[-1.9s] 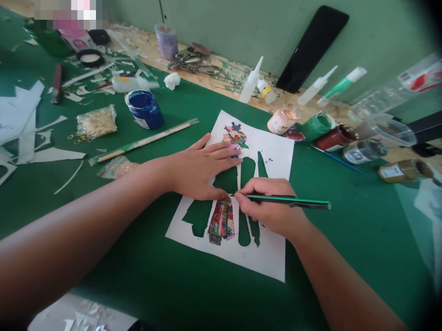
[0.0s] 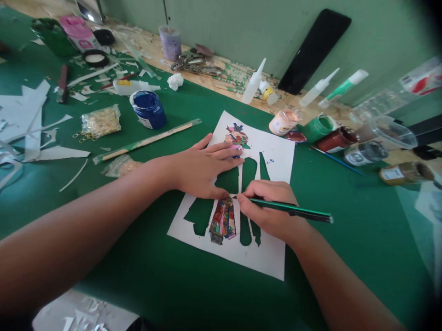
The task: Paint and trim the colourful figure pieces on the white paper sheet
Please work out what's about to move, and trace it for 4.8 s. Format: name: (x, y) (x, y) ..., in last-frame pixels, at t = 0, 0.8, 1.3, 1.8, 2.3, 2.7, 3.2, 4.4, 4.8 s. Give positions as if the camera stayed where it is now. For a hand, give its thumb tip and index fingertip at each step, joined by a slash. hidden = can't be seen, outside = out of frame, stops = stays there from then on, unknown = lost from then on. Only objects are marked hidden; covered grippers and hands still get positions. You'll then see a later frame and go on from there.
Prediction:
green craft knife: (287, 208) (258, 222) (265, 221) (243, 212) (243, 210) (244, 205) (248, 201) (255, 204) (243, 204)
white paper sheet with cut-outs: hidden (234, 194) (235, 188) (235, 187) (235, 187) (236, 184) (238, 185) (240, 182) (235, 186)
colourful skirt-shaped paper piece: (222, 220) (222, 220) (222, 220) (213, 202) (224, 190) (221, 187) (223, 179) (230, 175) (233, 169)
right hand: (238, 196)/(254, 209) (227, 238)/(238, 211) (227, 206)/(242, 199) (214, 207)/(232, 196) (215, 201)/(233, 194) (221, 194)/(234, 188) (227, 182)/(231, 177) (228, 185)/(231, 170) (229, 191)/(231, 170)

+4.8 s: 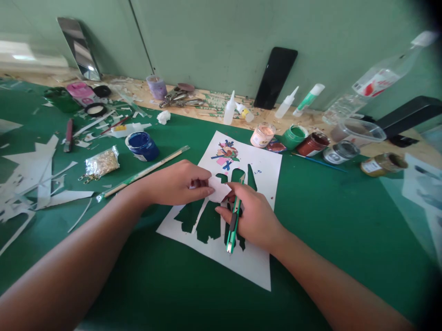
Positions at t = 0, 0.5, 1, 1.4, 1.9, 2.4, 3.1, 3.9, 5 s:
green craft knife: (234, 219) (239, 221) (240, 219) (240, 218) (239, 221) (232, 222) (235, 230) (251, 212) (254, 218)
colourful skirt-shaped paper piece: (218, 189) (210, 224) (213, 222) (213, 223) (209, 222) (211, 218) (211, 224) (226, 202) (208, 211)
left hand: (213, 191)/(206, 195) (206, 211)/(217, 217) (210, 212)/(215, 220) (206, 214)/(214, 224) (201, 208)/(209, 216) (202, 204)/(202, 206) (206, 200)/(206, 196) (226, 193)/(217, 201) (224, 200)/(215, 208)
right hand: (221, 208)/(220, 189) (227, 214)/(223, 207) (240, 209)/(233, 214) (239, 207)/(235, 212) (232, 207)/(230, 211) (227, 206)/(218, 213) (228, 212)/(218, 220) (241, 192)/(234, 192) (231, 198)/(251, 199)

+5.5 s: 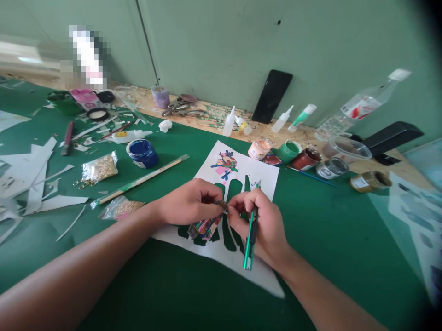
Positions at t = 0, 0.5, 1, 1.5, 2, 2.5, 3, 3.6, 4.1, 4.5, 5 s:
green craft knife: (252, 234) (265, 221) (281, 211) (380, 286) (356, 247) (352, 233) (346, 241) (339, 236) stops
colourful skirt-shaped paper piece: (207, 223) (205, 218) (213, 207) (280, 242) (285, 225) (283, 226) (281, 224) (279, 222) stops
left hand: (223, 213)/(215, 218) (221, 205)/(213, 214) (228, 201)/(215, 200) (298, 239)/(293, 219) (287, 223)/(284, 223) (277, 216)/(285, 229) (287, 227)/(285, 229) stops
right hand: (231, 212)/(250, 215) (246, 196)/(264, 203) (262, 181)/(254, 181) (326, 251)/(320, 245) (313, 238)/(306, 229) (314, 233)/(318, 235) (303, 240)/(303, 238) (297, 236)/(297, 235) stops

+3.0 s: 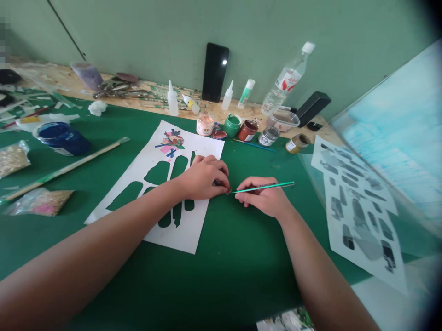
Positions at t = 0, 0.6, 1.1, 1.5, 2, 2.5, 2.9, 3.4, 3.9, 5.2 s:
green craft knife: (264, 188) (261, 185) (261, 186) (262, 185) (263, 185) (264, 185) (264, 185) (264, 185) (285, 178) (233, 126)
colourful skirt-shaped paper piece: (224, 188) (223, 187) (223, 188) (223, 186) (223, 186) (222, 185) (222, 186) (222, 186) (223, 183) (221, 130)
left hand: (227, 189)/(227, 192) (227, 191)/(227, 193) (227, 192)/(228, 193) (227, 192)/(227, 192) (228, 192)/(227, 193) (228, 192)/(227, 193) (228, 192)/(227, 193) (228, 192)/(227, 193) (225, 190)/(227, 182) (200, 148)/(202, 143)
right hand: (235, 195)/(238, 194) (232, 194)/(235, 194) (232, 193)/(234, 193) (232, 194)/(235, 194) (233, 194)/(235, 194) (234, 193)/(237, 194) (234, 194)/(237, 194) (234, 194)/(237, 194) (256, 172)/(254, 175) (222, 125)/(226, 130)

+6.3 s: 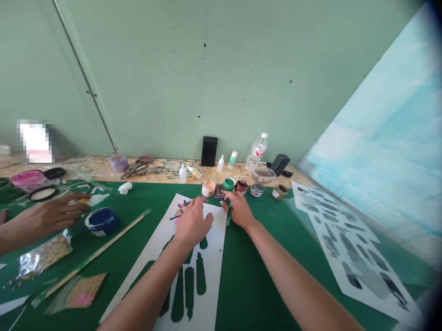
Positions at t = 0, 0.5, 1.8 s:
green craft knife: (229, 212) (224, 216) (261, 269)
white paper sheet with cut-outs: (181, 257) (181, 257) (226, 320)
left hand: (208, 215)/(206, 204) (215, 193)/(203, 172) outside/(239, 330)
right hand: (223, 203)/(223, 194) (224, 204)/(224, 203) (273, 267)/(263, 251)

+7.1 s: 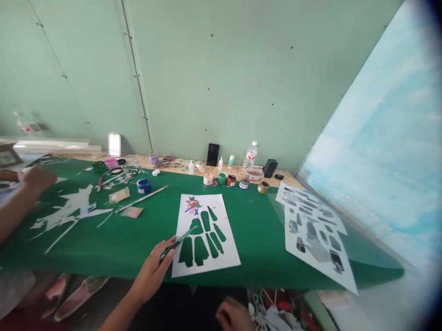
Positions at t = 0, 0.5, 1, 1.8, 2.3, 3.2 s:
green craft knife: (177, 242) (205, 269) (230, 253) (259, 233) (262, 238) (270, 241)
white paper sheet with cut-outs: (204, 233) (204, 228) (208, 231) (237, 220) (228, 210) (219, 208)
left hand: (171, 249)/(176, 239) (197, 291)/(201, 282) (192, 259)/(195, 257) (207, 210)/(210, 210) (208, 208)/(211, 211) (198, 206)/(206, 205)
right hand: (222, 312)/(219, 315) (203, 271)/(198, 252) (222, 250)/(222, 251) (251, 226)/(253, 226) (256, 231)/(258, 228) (264, 226)/(272, 224)

